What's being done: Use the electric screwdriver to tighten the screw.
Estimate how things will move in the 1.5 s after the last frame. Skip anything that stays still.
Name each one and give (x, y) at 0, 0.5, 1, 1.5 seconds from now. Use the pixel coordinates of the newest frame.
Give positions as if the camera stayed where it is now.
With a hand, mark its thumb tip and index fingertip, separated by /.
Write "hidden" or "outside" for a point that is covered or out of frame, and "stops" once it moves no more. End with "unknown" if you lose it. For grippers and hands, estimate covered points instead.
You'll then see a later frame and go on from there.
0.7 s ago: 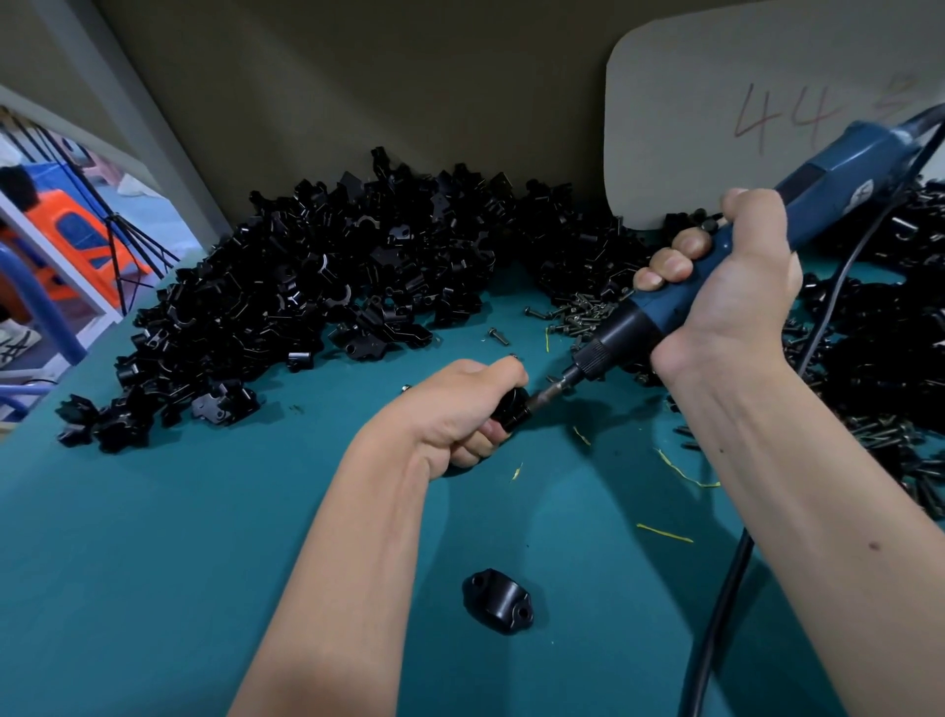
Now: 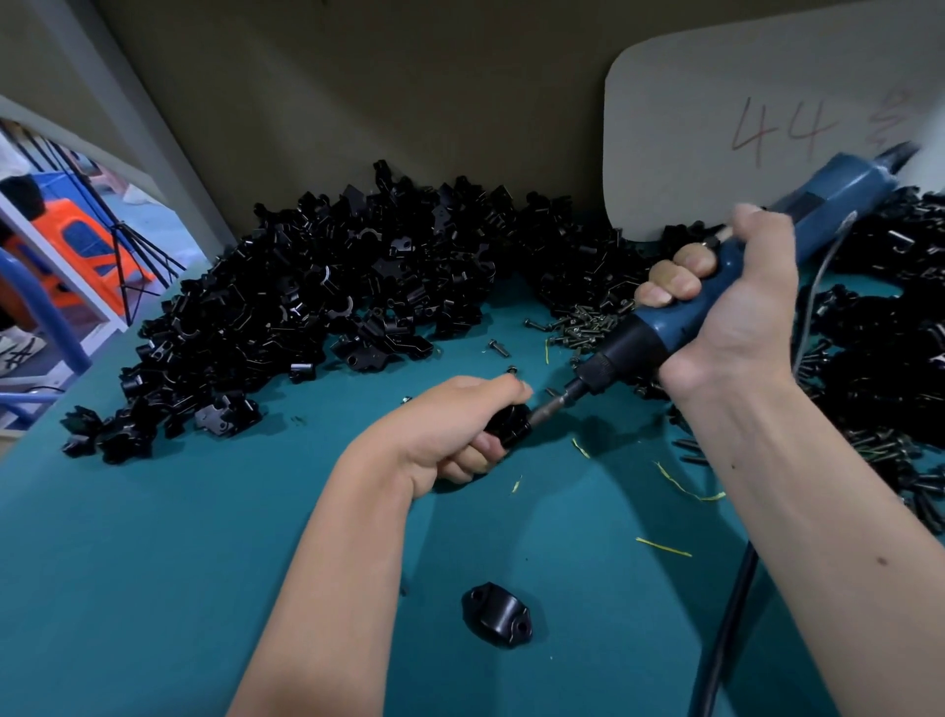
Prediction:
blue electric screwdriver: (721, 281) (740, 270) (593, 337) (583, 401)
black metal clamp with screws: (506, 424) (460, 407) (499, 375) (607, 323)
left hand: (530, 393)/(504, 422) (490, 378)/(462, 414) (493, 355)/(508, 376) (600, 308)/(584, 317)
right hand: (722, 211)/(721, 248) (834, 150)/(760, 211) (568, 300)/(623, 295) (600, 251)/(589, 295)

